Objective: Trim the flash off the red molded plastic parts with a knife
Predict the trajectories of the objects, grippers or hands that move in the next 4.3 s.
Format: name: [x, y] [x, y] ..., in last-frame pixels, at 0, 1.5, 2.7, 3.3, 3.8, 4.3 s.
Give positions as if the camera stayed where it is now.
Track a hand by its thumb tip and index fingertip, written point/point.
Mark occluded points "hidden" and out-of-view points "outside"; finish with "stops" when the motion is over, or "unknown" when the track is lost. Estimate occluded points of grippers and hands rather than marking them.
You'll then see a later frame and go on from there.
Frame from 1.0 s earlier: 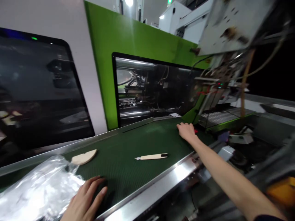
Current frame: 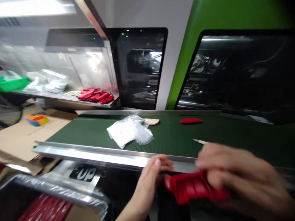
red molded plastic shell: [196, 187] outside outside outside outside outside
craft knife with cream handle: [202, 142] [191, 220] [190, 218] outside outside outside
left hand: [158, 162]/[171, 162] outside outside outside outside outside
right hand: [203, 176]/[191, 168] outside outside outside outside outside

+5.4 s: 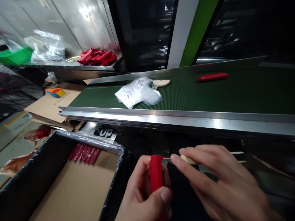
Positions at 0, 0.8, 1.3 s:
red molded plastic shell: [156, 181] [159, 187] [166, 194]
left hand: [173, 187]/[163, 170] [165, 189]/[170, 172] [171, 220]/[177, 194]
right hand: [193, 174]/[171, 161] [194, 173]/[175, 163] [199, 172]/[182, 160]

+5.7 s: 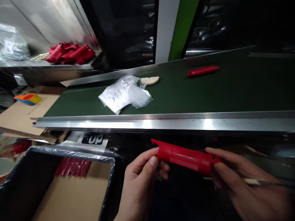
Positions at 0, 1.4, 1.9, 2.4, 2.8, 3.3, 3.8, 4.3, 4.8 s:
red molded plastic shell: [185, 158] [188, 94] stops
red molded plastic shell: [203, 71] [198, 64] [196, 39] [146, 179] [147, 220] outside outside outside [137, 211]
craft knife with cream handle: hidden [222, 63] [218, 98] [207, 191] [189, 164] [190, 170] [189, 173] [186, 186] [184, 220]
left hand: [157, 155]/[162, 149] [147, 118]/[146, 108] [147, 123]/[147, 110] [147, 148]/[148, 139] [154, 185]/[161, 178] [156, 194]/[165, 185] [154, 190]/[164, 189] [143, 176]/[158, 185] [137, 158]/[147, 164]

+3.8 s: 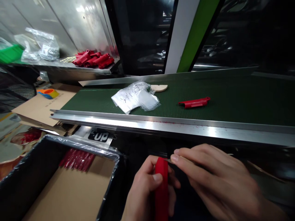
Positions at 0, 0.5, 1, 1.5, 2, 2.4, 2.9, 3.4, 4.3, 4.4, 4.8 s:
red molded plastic shell: [161, 189] [157, 191] [151, 178] [156, 188] [157, 189] [156, 192] [158, 195] [155, 204] [170, 218] [164, 216] [145, 201]
craft knife with cream handle: [191, 161] [187, 174] [183, 200] [191, 160] [191, 159] [192, 168] [191, 168] [194, 171] [223, 149] [220, 147] [195, 168]
left hand: [161, 172]/[169, 174] [153, 161]/[164, 171] [149, 147]/[156, 152] [168, 169]/[163, 164] [171, 179]/[164, 177] [162, 186]/[165, 181] [160, 187]/[167, 183] [151, 177]/[168, 179] [157, 195]/[177, 214] [155, 188]/[181, 207] [148, 156]/[173, 170]
right hand: [191, 172]/[172, 161] [188, 184]/[168, 174] [182, 202]/[165, 202] [192, 172]/[176, 160] [190, 168]/[172, 158] [194, 174]/[176, 165] [188, 179]/[171, 167] [194, 177]/[176, 172] [206, 162]/[196, 157] [208, 161]/[198, 153] [196, 178]/[182, 168]

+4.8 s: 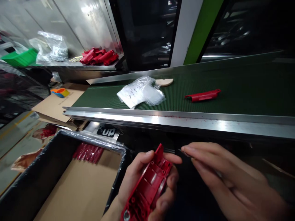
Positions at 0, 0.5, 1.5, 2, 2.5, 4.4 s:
red molded plastic shell: [148, 185] [153, 156] [144, 151] [151, 157] [149, 151] [161, 156]
craft knife with cream handle: [201, 157] [180, 188] hidden hidden [247, 109] [247, 109]
left hand: [153, 148]/[178, 160] [142, 132]/[156, 126] [135, 129]/[147, 125] [139, 132]/[152, 130] [137, 128]/[143, 127] [141, 153]/[142, 155]
right hand: [202, 169]/[187, 158] [181, 193]/[162, 188] unknown

